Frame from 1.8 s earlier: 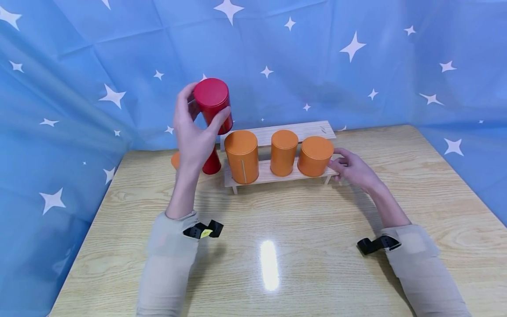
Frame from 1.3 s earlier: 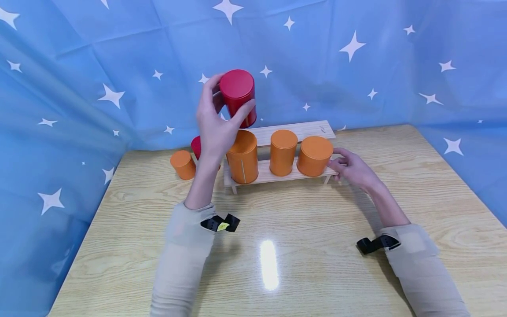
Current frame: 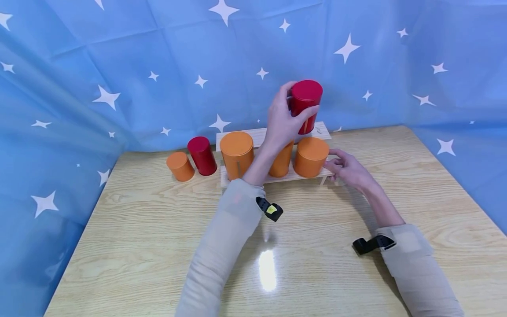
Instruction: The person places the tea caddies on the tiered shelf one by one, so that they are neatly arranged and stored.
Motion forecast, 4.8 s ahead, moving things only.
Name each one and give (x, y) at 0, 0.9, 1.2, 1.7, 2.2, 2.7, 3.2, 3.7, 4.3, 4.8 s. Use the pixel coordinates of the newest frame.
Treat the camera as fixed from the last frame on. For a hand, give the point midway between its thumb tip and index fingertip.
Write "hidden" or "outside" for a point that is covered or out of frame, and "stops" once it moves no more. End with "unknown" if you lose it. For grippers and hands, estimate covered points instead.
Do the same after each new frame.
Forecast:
left hand: (314, 94) (316, 100) (317, 101) (318, 100) (311, 93) (295, 103) (261, 107) (226, 118) (193, 135) (183, 147)

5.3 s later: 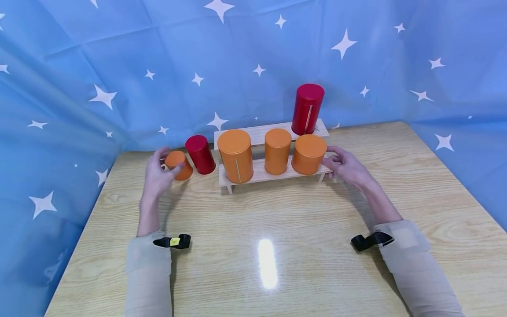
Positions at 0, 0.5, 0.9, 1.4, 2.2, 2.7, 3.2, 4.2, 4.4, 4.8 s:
small orange tea caddy: (179, 166) (178, 165) (177, 164) (166, 153) (172, 136) (190, 127) (211, 111) (259, 101) (262, 104) (266, 110)
left hand: (181, 156) (182, 159) (182, 156) (170, 145) (177, 130) (195, 122) (217, 106) (268, 93) (272, 97) (277, 103)

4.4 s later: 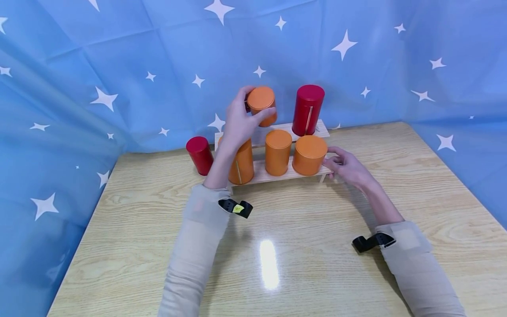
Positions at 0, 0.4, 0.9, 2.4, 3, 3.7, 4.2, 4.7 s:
small orange tea caddy: (262, 106) (266, 111) (269, 116) (272, 121) stops
left hand: (273, 98) (277, 104) (278, 109) (281, 116) (279, 105) (261, 97) (232, 112) (211, 127)

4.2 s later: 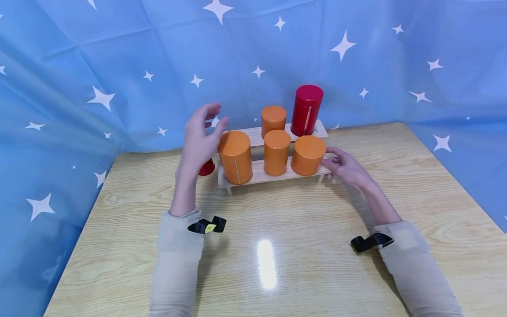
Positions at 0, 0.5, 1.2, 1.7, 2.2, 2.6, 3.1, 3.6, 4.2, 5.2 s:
slim red tea caddy: (205, 166) (205, 166) (200, 156) (200, 155) (197, 154) (193, 143) (192, 129) (201, 128) (216, 115) (234, 117)
left hand: (231, 112) (210, 127) (203, 143) (204, 148) (202, 147) (198, 136) (197, 124) (206, 122) (220, 109) (240, 111)

